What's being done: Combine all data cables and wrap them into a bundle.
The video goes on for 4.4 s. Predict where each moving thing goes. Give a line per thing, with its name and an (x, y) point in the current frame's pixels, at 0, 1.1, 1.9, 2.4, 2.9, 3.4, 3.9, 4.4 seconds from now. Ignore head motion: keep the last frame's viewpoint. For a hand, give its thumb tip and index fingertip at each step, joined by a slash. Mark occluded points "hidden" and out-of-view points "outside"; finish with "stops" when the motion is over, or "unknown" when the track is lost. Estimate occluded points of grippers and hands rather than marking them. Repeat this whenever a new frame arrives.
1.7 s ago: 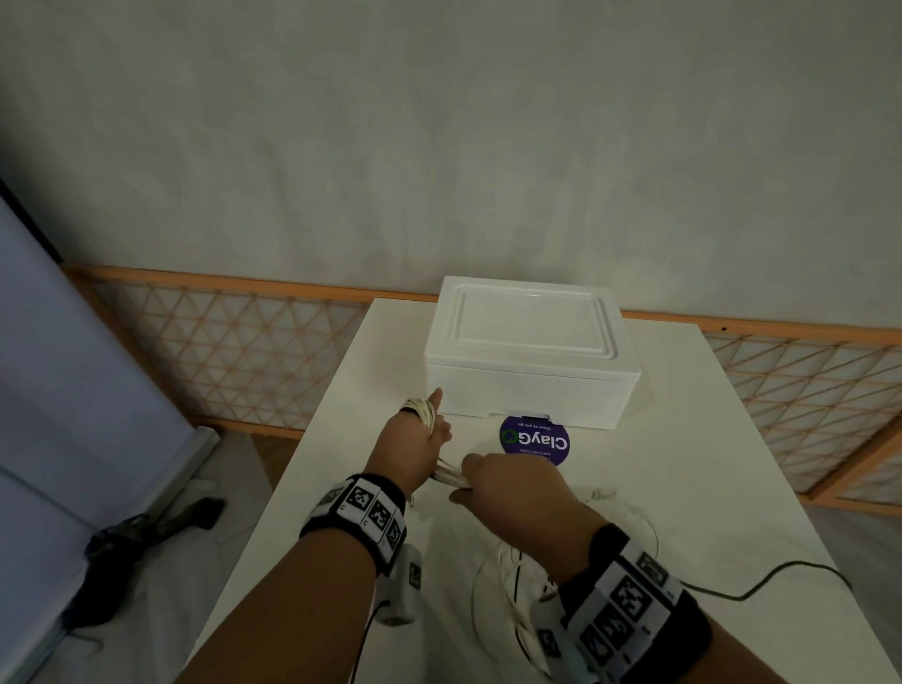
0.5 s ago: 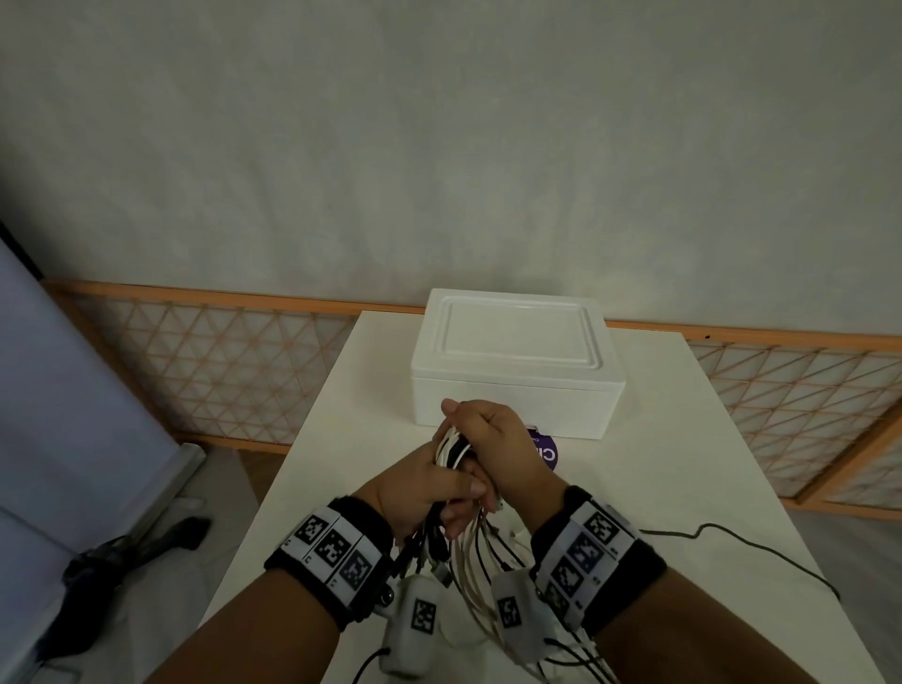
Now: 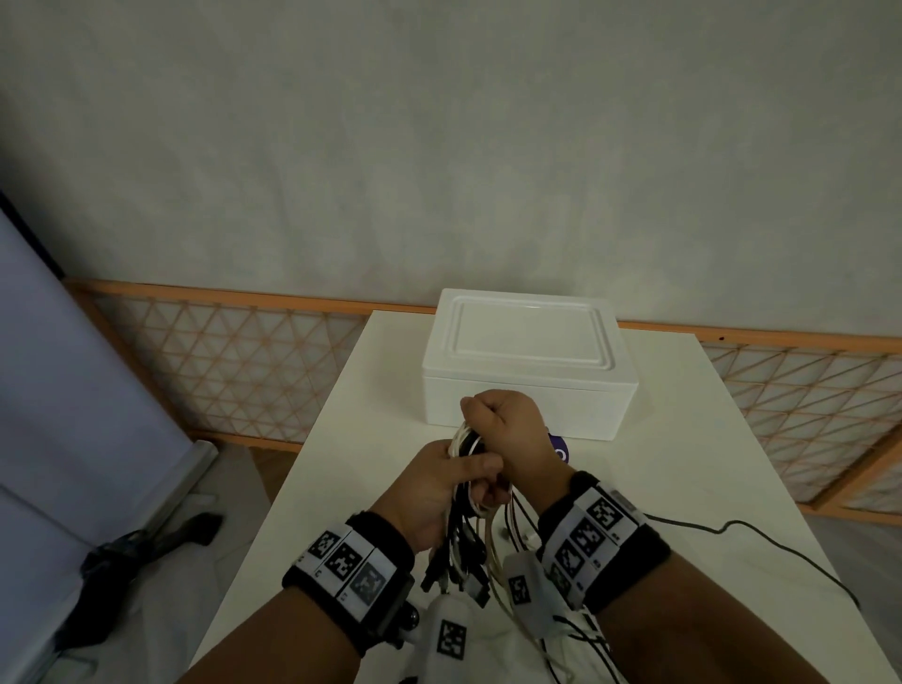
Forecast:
bundle of black and white data cables: (467, 487) (422, 454) (442, 475) (406, 441) (436, 472) (450, 477) (459, 474) (440, 468)
left hand: (504, 468)/(499, 474) (433, 430)/(414, 446) (472, 436)/(471, 416) (439, 441)/(431, 435) (469, 445)/(464, 471) (473, 487)/(473, 489) (488, 480)/(487, 480) (459, 452)/(463, 449)
right hand: (460, 398)/(485, 434) (445, 471)/(445, 370) (445, 438)/(453, 443) (440, 499)/(458, 477) (450, 483)/(458, 475) (441, 429)/(449, 436) (473, 391)/(475, 424) (474, 416)/(459, 447)

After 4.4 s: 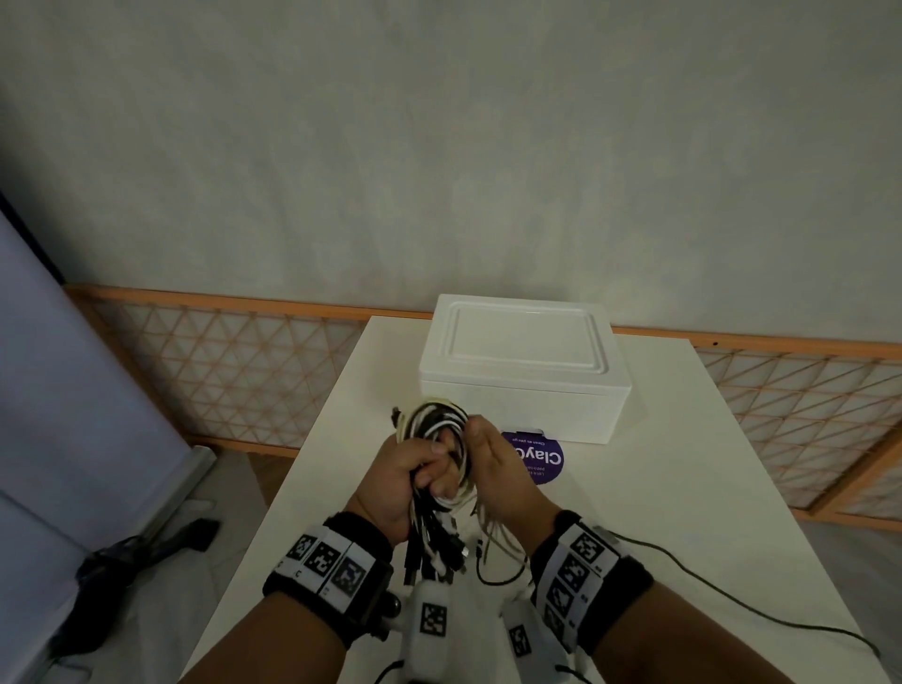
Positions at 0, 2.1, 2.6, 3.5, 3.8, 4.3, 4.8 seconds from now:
bundle of black and white data cables: (434, 468) (443, 457) (439, 455) (420, 445) (389, 458) (404, 466) (447, 465)
left hand: (452, 452)/(457, 449) (465, 434)/(482, 417) (470, 417)/(469, 402) (463, 445)/(434, 438) (431, 468)/(397, 464) (437, 457)/(420, 480) (463, 478)/(463, 478)
right hand: (467, 417)/(453, 448) (427, 464)/(431, 445) (447, 480)/(443, 463) (449, 521)/(454, 523) (437, 535)/(445, 536) (427, 519)/(424, 508) (437, 446)/(432, 435)

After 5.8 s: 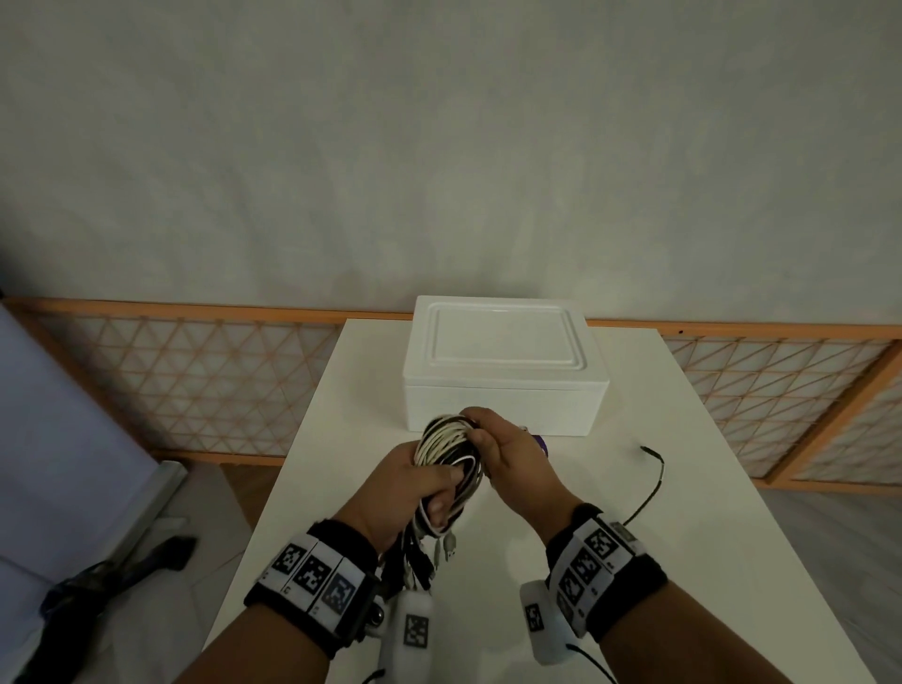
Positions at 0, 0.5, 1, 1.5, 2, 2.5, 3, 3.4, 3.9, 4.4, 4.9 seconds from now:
bundle of black and white data cables: (444, 468) (418, 459) (385, 437) (407, 452) (423, 505) (416, 485) (428, 485) (423, 480) (423, 504) (421, 486) (423, 476)
left hand: (461, 475)/(445, 492) (430, 455)/(411, 480) (394, 415)/(389, 442) (431, 449)/(426, 458) (428, 460)/(456, 485) (435, 470)/(414, 500) (453, 435)/(460, 473) (450, 497)/(437, 497) (431, 508)/(421, 513) (420, 500)/(415, 496) (426, 484)/(417, 490)
right hand: (466, 422)/(453, 426) (467, 467)/(469, 479) (485, 503)/(474, 497) (448, 525)/(424, 522) (417, 470)/(428, 462) (514, 422)/(507, 422) (437, 475)/(442, 493) (419, 437)/(471, 472) (418, 474)/(408, 450) (421, 453)/(429, 432) (431, 429)/(419, 419)

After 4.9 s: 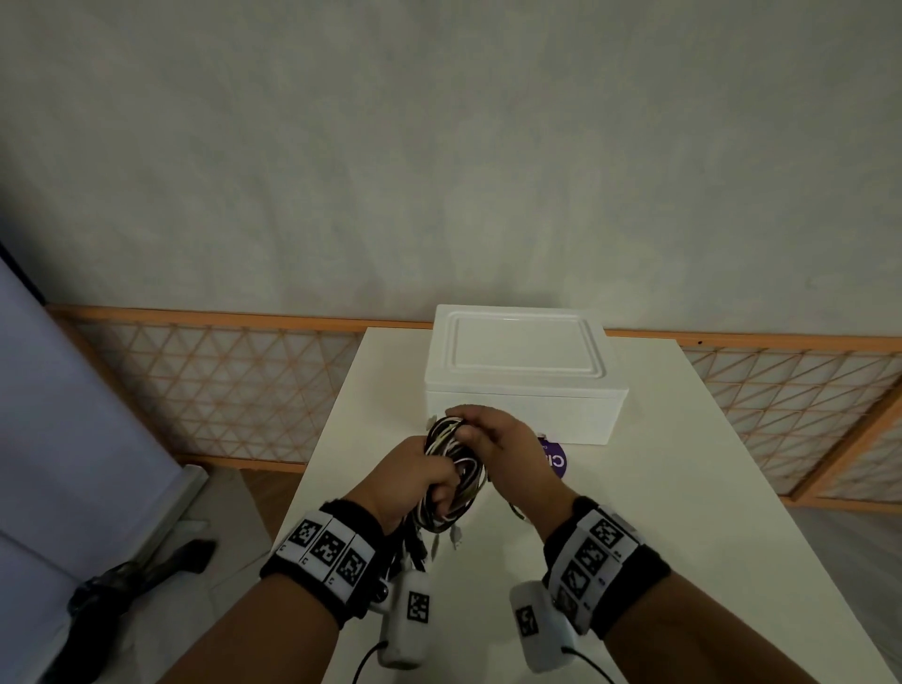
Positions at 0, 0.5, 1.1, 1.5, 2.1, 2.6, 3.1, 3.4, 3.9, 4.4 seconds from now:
bundle of black and white data cables: (448, 475) (461, 471) (449, 454) (468, 465) (458, 437) (443, 449) (454, 451) (448, 441) (429, 435) (402, 439)
left hand: (452, 483)/(444, 488) (458, 496)/(450, 488) (453, 445)/(453, 438) (468, 432)/(465, 443) (454, 404)/(458, 412) (435, 430)/(440, 428) (451, 434)/(461, 417) (450, 414)/(457, 401) (421, 415)/(418, 421) (394, 421)/(394, 424)
right hand: (455, 430)/(444, 420) (472, 408)/(458, 402) (440, 396)/(450, 392) (457, 402)/(469, 411) (465, 396)/(463, 389) (468, 396)/(519, 370) (462, 389)/(454, 401) (462, 367)/(453, 384) (465, 418)/(458, 410) (496, 488)/(477, 487)

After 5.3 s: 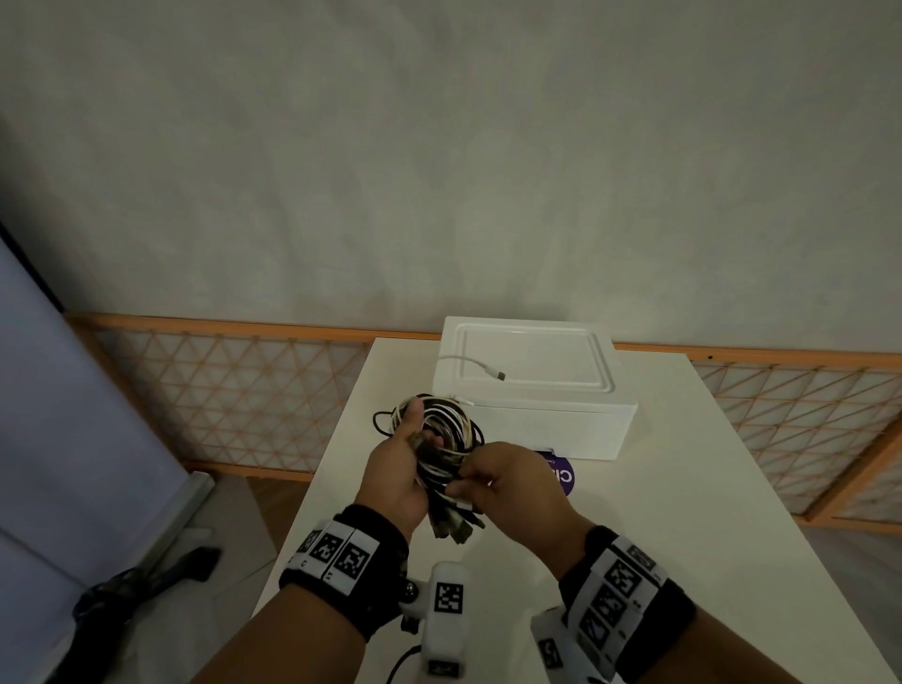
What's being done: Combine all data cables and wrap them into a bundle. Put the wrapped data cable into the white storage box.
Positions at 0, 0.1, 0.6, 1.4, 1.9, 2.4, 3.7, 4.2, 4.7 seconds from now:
bundle of black and white data cables: (441, 451) (441, 451) (424, 473) (468, 482) (471, 482) (526, 504) (607, 382) (497, 437) (489, 466)
white storage box drawer: (534, 429) (534, 429) (534, 429) (534, 429) (534, 429) (534, 429) (532, 497) (541, 503) (541, 503)
left hand: (419, 397)/(446, 425) (403, 393)/(449, 413) (433, 435)/(439, 426) (470, 466)/(477, 446) (467, 446)/(468, 434) (502, 463)/(518, 476) (532, 530)/(538, 528) (457, 567)/(450, 484) (428, 471)/(436, 454)
right hand: (450, 484)/(457, 488) (449, 482)/(460, 487) (431, 468)/(412, 430) (500, 414)/(471, 403) (475, 436)/(477, 405) (524, 457)/(530, 439) (603, 344)/(607, 323) (468, 436)/(456, 425) (469, 466)/(457, 454)

